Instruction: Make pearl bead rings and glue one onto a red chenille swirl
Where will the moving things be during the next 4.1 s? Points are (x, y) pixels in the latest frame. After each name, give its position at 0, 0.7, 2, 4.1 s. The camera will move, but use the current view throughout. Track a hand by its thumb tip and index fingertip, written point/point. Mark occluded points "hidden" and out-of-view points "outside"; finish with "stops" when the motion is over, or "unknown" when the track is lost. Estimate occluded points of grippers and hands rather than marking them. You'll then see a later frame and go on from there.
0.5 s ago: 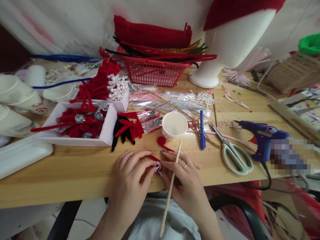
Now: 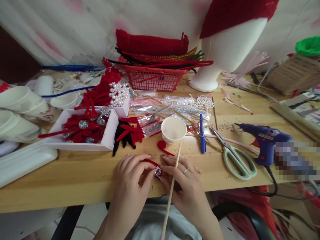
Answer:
wooden stick: (171, 192) (172, 190) (172, 191) outside
red chenille swirl with pearl ring: (158, 171) (158, 170) (157, 170) (150, 174)
left hand: (151, 167)/(154, 170) (151, 169)/(159, 169) (150, 160)/(151, 167) (105, 166)/(115, 165)
right hand: (163, 174)/(160, 171) (164, 174)/(160, 170) (165, 174)/(159, 169) (299, 137)/(273, 125)

